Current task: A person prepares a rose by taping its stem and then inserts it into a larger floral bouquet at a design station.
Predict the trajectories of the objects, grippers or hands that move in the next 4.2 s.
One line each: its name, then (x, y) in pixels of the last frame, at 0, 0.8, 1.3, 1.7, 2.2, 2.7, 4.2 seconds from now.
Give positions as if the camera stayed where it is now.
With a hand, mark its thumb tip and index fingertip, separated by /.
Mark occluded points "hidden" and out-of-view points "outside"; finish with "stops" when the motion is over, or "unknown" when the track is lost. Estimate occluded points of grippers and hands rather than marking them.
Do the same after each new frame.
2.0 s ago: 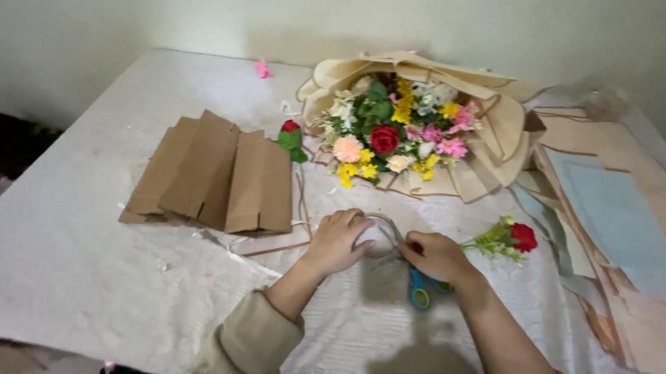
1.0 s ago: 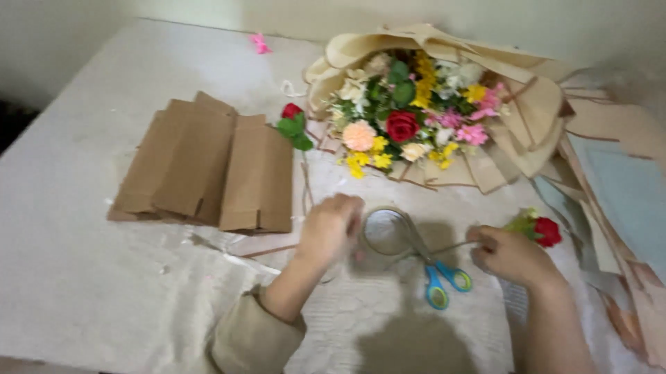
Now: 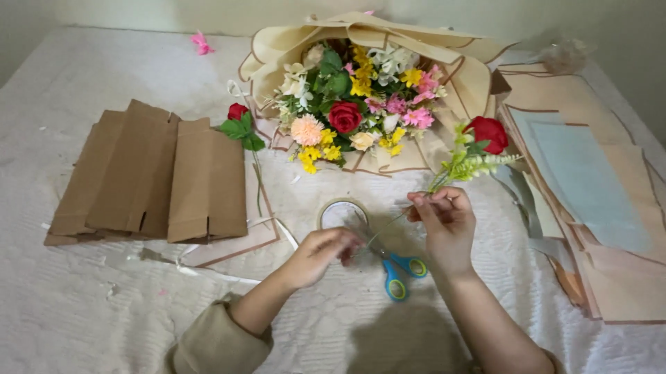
red rose with pale green sprigs: (454, 171) (428, 159) (480, 194) (482, 183) (455, 176) (422, 187) (494, 203)
left hand: (347, 240)/(363, 245) (356, 250)/(356, 248) (354, 247)/(359, 245) (364, 248)/(373, 243) (361, 253)/(374, 255) (362, 256)/(375, 256) (359, 248)/(362, 259)
right hand: (418, 198)/(436, 201) (371, 236)/(375, 230) (372, 233)/(367, 231) (378, 236)/(376, 235) (380, 242)/(379, 242) (383, 243)/(383, 241) (368, 250)/(369, 244)

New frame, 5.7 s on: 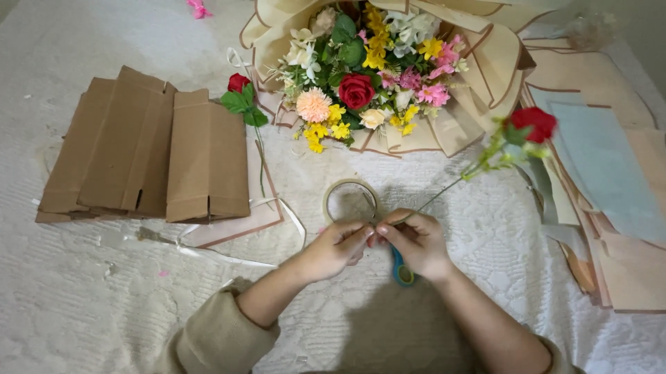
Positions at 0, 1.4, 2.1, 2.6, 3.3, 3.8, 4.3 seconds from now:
red rose with pale green sprigs: (484, 162) (523, 165) (520, 175) (536, 193) (521, 142) (511, 147) (515, 155)
left hand: (370, 228)/(370, 248) (374, 243)/(383, 242) (368, 239)/(384, 247) (367, 239)/(385, 244) (373, 241)/(385, 237) (374, 239)/(382, 242) (372, 241)/(382, 250)
right hand: (376, 226)/(375, 226) (390, 231)/(387, 227) (390, 232)/(386, 225) (390, 226)/(383, 221) stops

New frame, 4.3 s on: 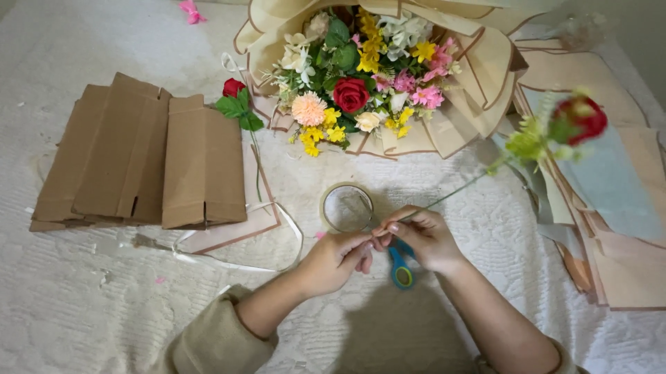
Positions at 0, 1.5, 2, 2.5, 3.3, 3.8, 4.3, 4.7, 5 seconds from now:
red rose with pale green sprigs: (510, 156) (452, 154) (444, 169) (439, 174) (452, 174) (429, 179) (447, 182) (441, 202) (441, 178)
right hand: (389, 225)/(383, 224) (406, 199)/(398, 200) (395, 215)/(403, 217) (391, 217)/(378, 222) (392, 215)/(380, 224) (398, 220)/(389, 229) (388, 220)/(379, 216) (384, 224)/(375, 215) (373, 231)/(373, 227)

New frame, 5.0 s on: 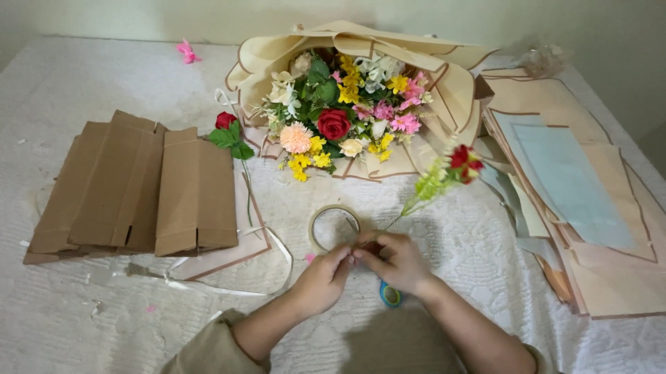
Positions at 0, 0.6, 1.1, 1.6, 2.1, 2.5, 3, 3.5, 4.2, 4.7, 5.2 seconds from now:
red rose with pale green sprigs: (418, 197) (425, 206) (423, 202) (434, 211) (417, 199) (428, 208) (442, 207) (433, 203) (437, 211) (425, 231) (419, 229)
left hand: (350, 257)/(355, 263) (350, 267)/(357, 265) (356, 270)/(363, 270) (346, 263)/(357, 254) (353, 266)/(360, 262) (352, 260)/(351, 260) (349, 253)/(351, 253) (353, 264)/(362, 249) (351, 256)/(360, 256) (354, 260)/(361, 256) (347, 252)/(352, 259)
right hand: (358, 250)/(358, 246) (369, 240)/(375, 261) (393, 228)/(386, 248) (380, 237)/(374, 247) (384, 227)/(369, 233) (391, 228)/(371, 233) (418, 220)/(386, 219) (428, 211)/(390, 214) (425, 218)/(391, 208) (381, 244)/(367, 251) (377, 245)/(366, 238)

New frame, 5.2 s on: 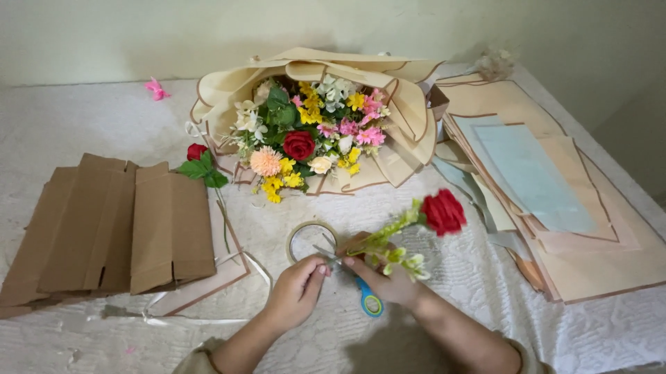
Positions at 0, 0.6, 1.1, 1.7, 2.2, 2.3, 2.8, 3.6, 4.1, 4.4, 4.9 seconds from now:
red rose with pale green sprigs: (387, 237) (405, 209) (402, 210) (403, 215) (399, 219) (410, 212) (388, 212) (367, 228) (365, 229) (360, 240) (356, 238)
left hand: (322, 268)/(328, 274) (323, 266)/(325, 274) (325, 269)/(329, 274) (318, 266)/(325, 269) (347, 277)/(348, 275) (358, 270)/(359, 269) (353, 261)/(360, 270) (349, 261)/(353, 275) (349, 263)/(349, 250) (354, 256)/(350, 243) (355, 261)/(350, 253)
right hand: (347, 257)/(336, 252) (398, 214)/(388, 220) (397, 218)/(383, 225) (394, 225)/(377, 220) (397, 230)/(379, 223) (405, 221)/(388, 215) (385, 223)/(370, 222) (356, 250)/(353, 255) (349, 250)/(359, 254) (349, 256)/(362, 262) (354, 252)/(361, 250)

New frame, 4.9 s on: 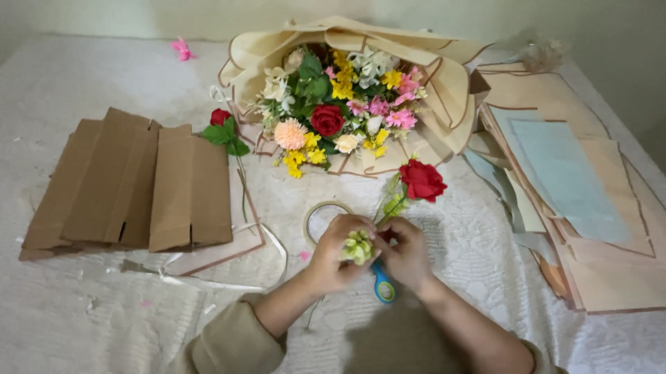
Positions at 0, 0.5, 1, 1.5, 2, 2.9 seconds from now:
red rose with pale green sprigs: (379, 222) (360, 213) (365, 216) (370, 225) (362, 231) (359, 225)
left hand: (377, 245)/(373, 236) (359, 230)/(357, 220) (361, 225)/(367, 220) (365, 236)/(368, 233) (359, 240)/(361, 240) (356, 234)/(359, 230)
right hand: (373, 236)/(381, 235) (383, 229)/(382, 224) (374, 232)/(379, 222) (376, 239)/(379, 234) (364, 249)/(366, 251) (376, 235)/(367, 229)

